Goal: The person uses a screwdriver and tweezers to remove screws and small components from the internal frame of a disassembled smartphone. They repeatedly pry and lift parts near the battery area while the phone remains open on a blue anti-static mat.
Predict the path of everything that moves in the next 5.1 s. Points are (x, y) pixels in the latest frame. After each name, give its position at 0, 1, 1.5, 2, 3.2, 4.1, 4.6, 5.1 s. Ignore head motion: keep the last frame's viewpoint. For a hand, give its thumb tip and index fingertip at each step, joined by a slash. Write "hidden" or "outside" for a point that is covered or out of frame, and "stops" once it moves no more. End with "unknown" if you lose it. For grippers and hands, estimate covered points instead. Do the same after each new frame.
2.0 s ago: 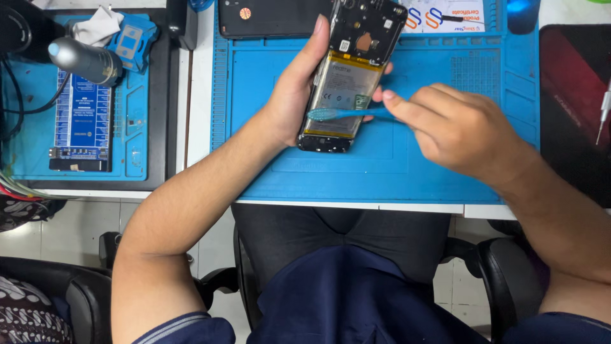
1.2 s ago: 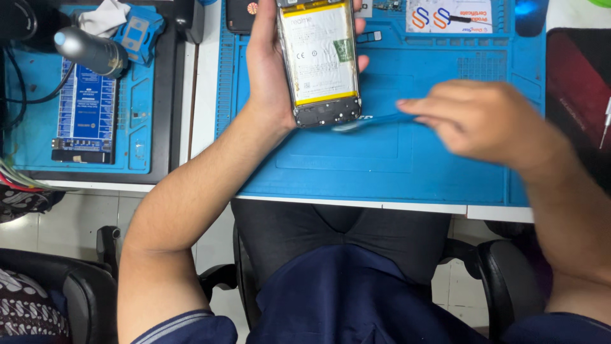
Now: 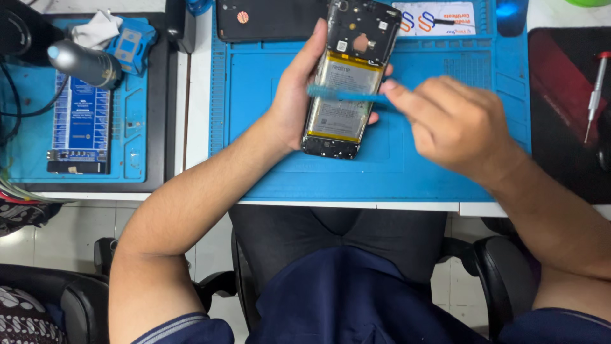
opened smartphone with exposed battery: (348, 79) (392, 114) (394, 113) (379, 113) (393, 128) stops
silver screwdriver with red cap: (596, 96) (596, 96) (596, 96) (596, 96) (461, 27) (418, 52) (404, 60) (397, 69)
left hand: (312, 24)/(380, 41) (384, 132)/(370, 45) (389, 149)/(378, 70) (362, 145)/(364, 59) (346, 159)/(369, 80) (345, 158)/(377, 73) (341, 162)/(358, 104) (343, 161)/(360, 104)
right hand: (427, 97)/(401, 83) (487, 9)/(489, 3) unknown

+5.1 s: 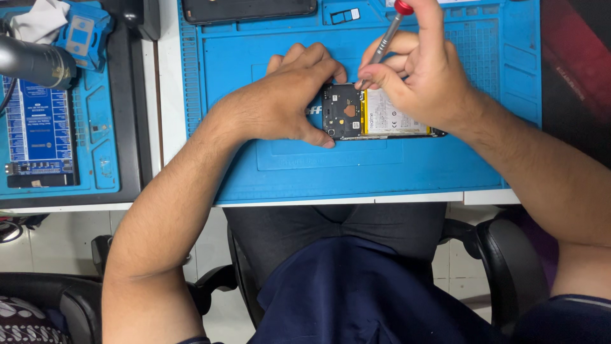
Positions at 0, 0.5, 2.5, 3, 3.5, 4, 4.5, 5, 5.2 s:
opened smartphone with exposed battery: (382, 112) (382, 112) (382, 112) (382, 112) (382, 112) (382, 112) (381, 122) (380, 98) (379, 102)
silver screwdriver with red cap: (384, 44) (379, 55) hidden hidden hidden (396, 9) (388, 101) (392, 76) (392, 76)
metal tweezers: hidden hidden hidden hidden hidden (339, 18) (296, 39) (299, 50) (289, 55)
left hand: (327, 153)/(343, 87) (327, 153)/(343, 85) (335, 67)/(334, 44) (338, 66)/(340, 51) (337, 60)/(338, 40) (336, 50)/(338, 10) (316, 41)/(309, 27) (305, 52)/(305, 40) (307, 59)/(307, 46)
right hand: (371, 67)/outside (366, 68)/(381, 30) unknown

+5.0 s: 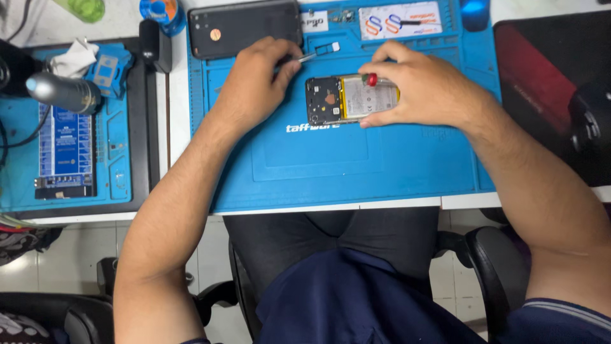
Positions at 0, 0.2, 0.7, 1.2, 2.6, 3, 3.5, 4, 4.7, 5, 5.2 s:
silver screwdriver with red cap: (372, 81) (373, 82) (384, 32) (376, 51) (365, 55) (352, 63) (362, 54) stops
metal tweezers: (291, 62) (283, 67) (284, 78) (289, 81) (296, 71) (299, 73) (297, 77) (297, 85) stops
left hand: (296, 64)/(296, 54) (299, 69)/(299, 59) (309, 75)/(307, 67) (314, 80)/(317, 69) (311, 73)/(316, 60) (314, 76)/(319, 62) (314, 81)/(318, 67) (319, 92)/(324, 75) (315, 86)/(313, 73) stops
right hand: (365, 129)/(364, 75) (368, 131)/(366, 78) (410, 7)/(387, 25) (377, 39)/(372, 39) (358, 71)/(378, 17) (342, 82)/(343, 42) (365, 59)/(369, 32) (366, 52)/(367, 29) (365, 61)/(366, 30) stops

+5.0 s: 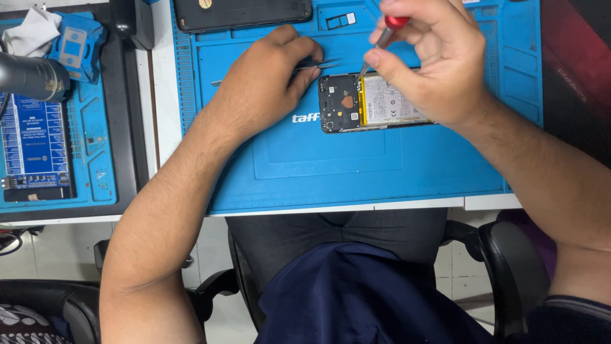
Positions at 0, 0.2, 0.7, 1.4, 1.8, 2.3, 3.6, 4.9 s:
silver screwdriver with red cap: (380, 44) (376, 43) (376, 46) (379, 35) (378, 33) (384, 25) (372, 49) (377, 65)
metal tweezers: (294, 70) (294, 69) (294, 69) (296, 72) (303, 81) (301, 80) (291, 52) (297, 61)
left hand: (319, 74)/(317, 57) (319, 74)/(317, 57) (318, 74)/(318, 57) (321, 81)/(323, 64) (329, 92)/(333, 77) (326, 87)/(332, 76) (307, 54)/(310, 41) (311, 64)/(315, 51)
right hand: (376, 50)/(385, 13) (377, 50)/(386, 14) (375, 49)/(384, 14) (370, 46)/outside (371, 45)/outside (381, 38)/outside (364, 68)/(386, 5) (367, 79)/(378, 40)

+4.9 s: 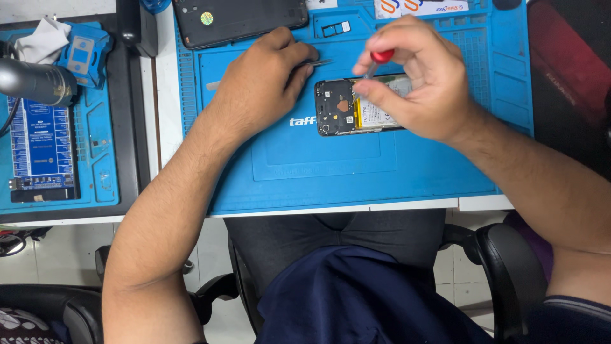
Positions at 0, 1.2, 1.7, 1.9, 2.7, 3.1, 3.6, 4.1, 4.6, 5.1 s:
metal tweezers: (296, 68) (295, 70) (295, 71) (295, 70) (295, 74) (296, 76) (297, 97) (298, 99) (233, 78) (233, 77)
right hand: (363, 83)/(373, 46) (374, 72)/(375, 46) (369, 78)/(368, 51) (372, 78)/(368, 48) (364, 87)/(370, 54) (374, 77)/(373, 49) (360, 82)/(368, 38) (363, 73)/(376, 31) (352, 74)/(358, 32) (354, 82)/(354, 48)

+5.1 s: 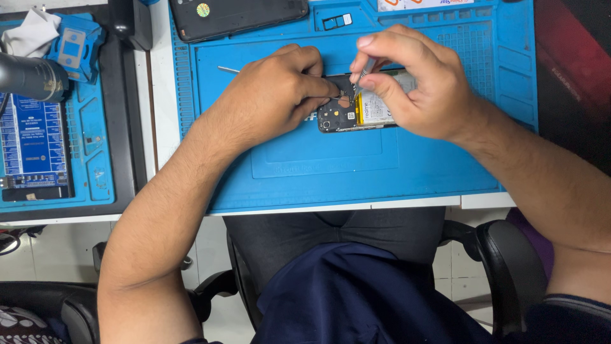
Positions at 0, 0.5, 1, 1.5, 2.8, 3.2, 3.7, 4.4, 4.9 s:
silver screwdriver with red cap: (367, 69) (368, 63) (369, 62) (373, 61) (369, 50) (383, 43) (383, 48) (372, 67) (366, 85)
metal tweezers: (231, 70) (232, 70) (232, 70) (233, 69) (283, 20) (304, 44) (311, 55) (314, 70) (320, 80)
left hand: (326, 106)/(335, 94) (326, 107)/(338, 96) (326, 108)/(338, 96) (327, 106)/(339, 96) (280, 5)/(294, 7) (323, 60)/(321, 51) (338, 82)/(330, 72) (346, 96)/(339, 90) (348, 105)/(341, 95)
right hand: (357, 75)/(358, 40) (363, 73)/(367, 41) (357, 77)/(367, 34) (361, 72)/(376, 32) (366, 62)/(374, 17) (382, 55)/(397, 24) (391, 45)/(394, 35) (364, 81)/(376, 42) (361, 88)/(378, 67)

